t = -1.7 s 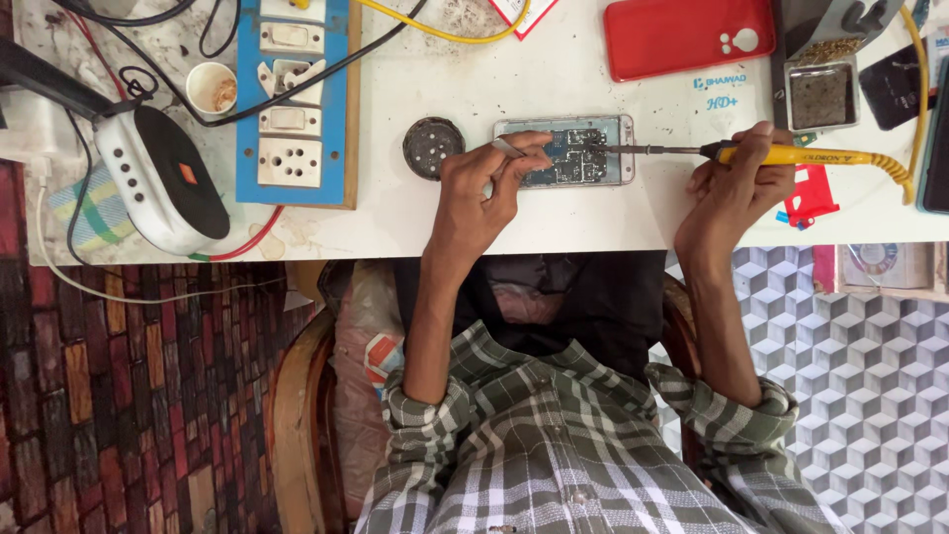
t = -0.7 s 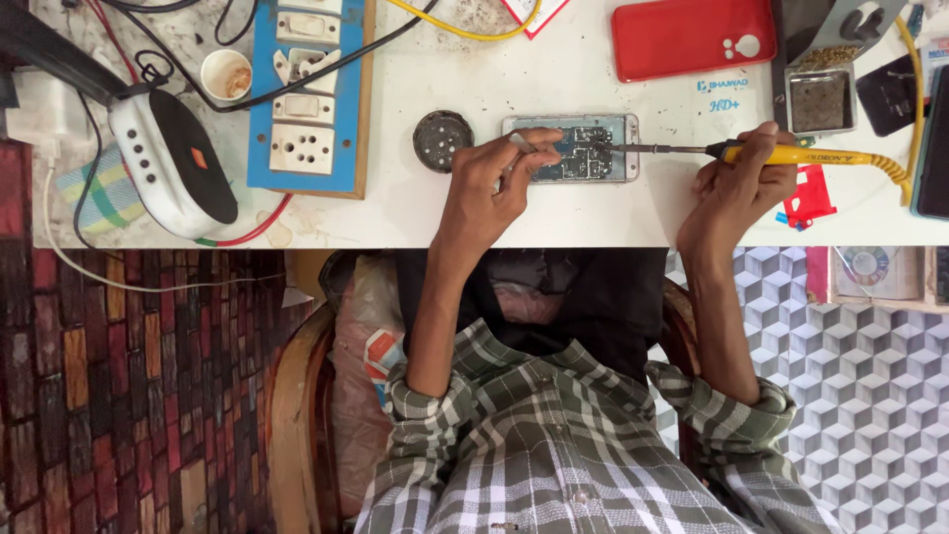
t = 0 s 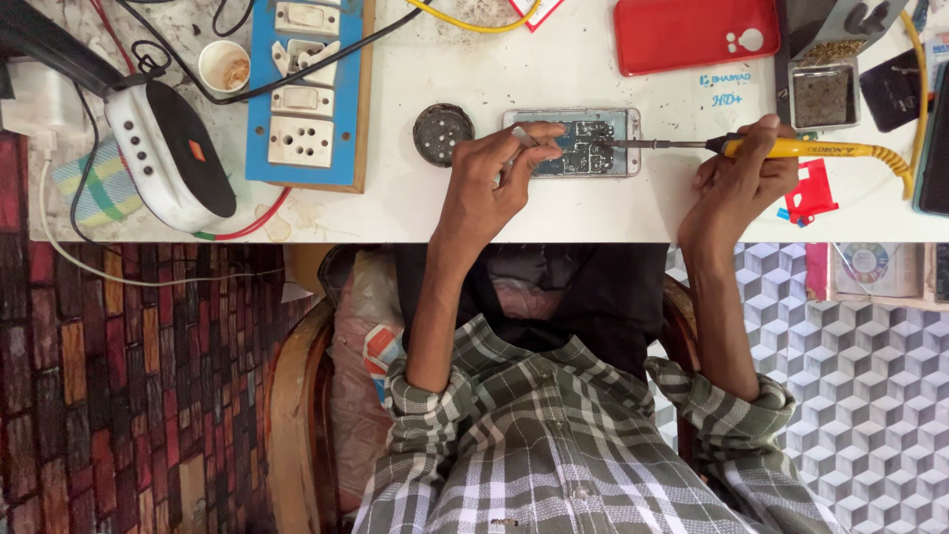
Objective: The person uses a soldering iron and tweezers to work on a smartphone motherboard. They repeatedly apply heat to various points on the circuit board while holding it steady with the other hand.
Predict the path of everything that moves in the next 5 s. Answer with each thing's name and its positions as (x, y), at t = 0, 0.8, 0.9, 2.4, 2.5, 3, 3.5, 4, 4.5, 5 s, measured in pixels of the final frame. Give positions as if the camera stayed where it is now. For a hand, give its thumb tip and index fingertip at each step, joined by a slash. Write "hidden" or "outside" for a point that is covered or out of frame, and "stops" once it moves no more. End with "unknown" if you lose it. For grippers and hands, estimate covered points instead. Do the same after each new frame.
yellow soldering iron: (750, 145) (751, 147) (754, 147) (752, 143) (755, 145) (760, 148) (752, 143) (759, 149) (759, 151) (770, 154)
right hand: (776, 122)/(745, 143) (776, 123)/(747, 142) (778, 123)/(749, 144) (780, 121)/(756, 134) (782, 124)/(760, 136) (791, 128)/(767, 140) (777, 123)/(754, 131) (785, 126)/(761, 144) (788, 128)/(764, 145) (802, 136)/(778, 153)

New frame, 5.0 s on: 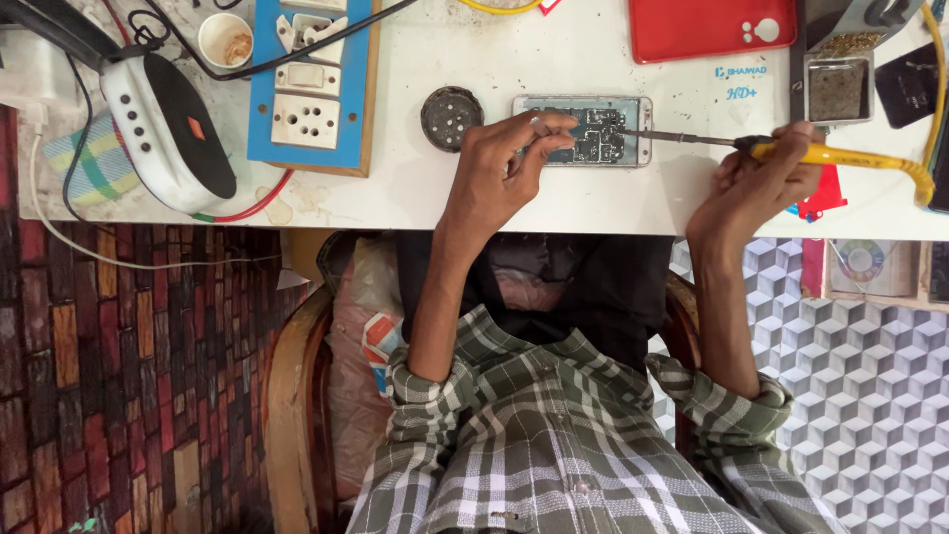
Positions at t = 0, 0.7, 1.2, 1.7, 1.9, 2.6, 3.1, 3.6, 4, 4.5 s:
yellow soldering iron: (776, 150) (778, 137) (767, 134) (767, 138) (766, 140) (816, 126) (815, 148) (792, 143) (766, 149) (757, 145)
right hand: (808, 132)/(783, 149) (816, 113)/(778, 132) (800, 111)/(772, 128) (794, 112)/(774, 134) (790, 112)/(764, 134) (822, 134)/(814, 112) (826, 131)/(817, 150) (834, 135)/(793, 132) (802, 132)/(782, 151) (790, 127)/(774, 144)

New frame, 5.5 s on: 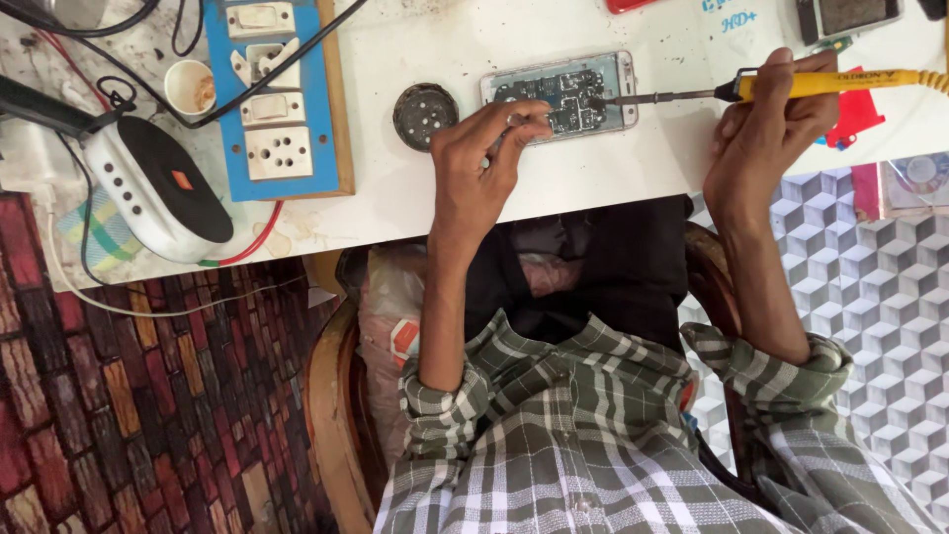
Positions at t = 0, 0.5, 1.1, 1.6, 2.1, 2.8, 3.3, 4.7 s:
yellow soldering iron: (759, 88) (751, 85) (738, 90) (739, 98) (736, 100) (735, 96) (733, 98) (765, 111)
right hand: (791, 54)/(775, 88) (772, 56)/(760, 83) (753, 62)/(750, 94) (753, 69)/(748, 100) (753, 73)/(749, 100) (755, 69)/(747, 98) (749, 70)/(746, 92) (770, 81)/(781, 95)

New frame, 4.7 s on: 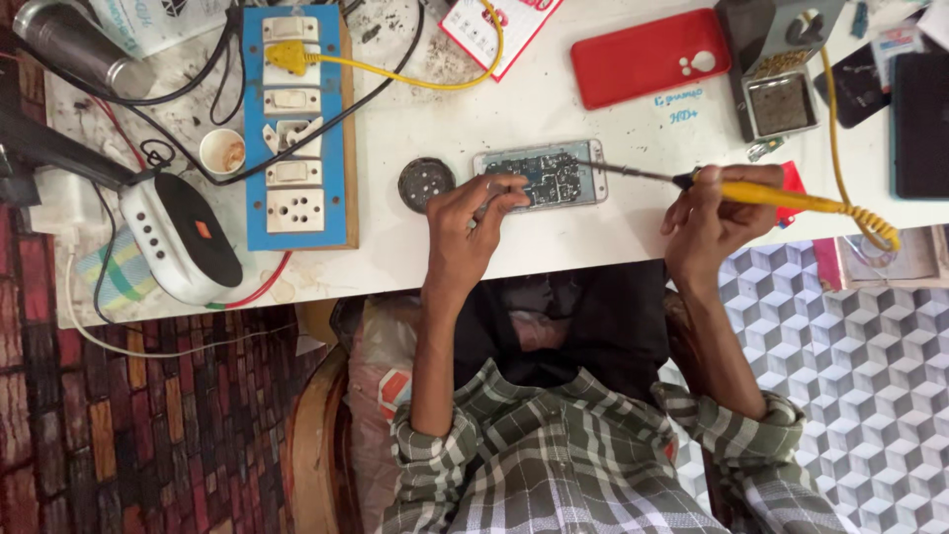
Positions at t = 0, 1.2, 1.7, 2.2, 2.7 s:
yellow soldering iron: (713, 187) (714, 179) (704, 180) (698, 175) (692, 175)
right hand: (715, 163)/(726, 174) (719, 156)/(716, 178) (711, 156)/(710, 180) (701, 151)/(699, 176) (691, 152)/(692, 171)

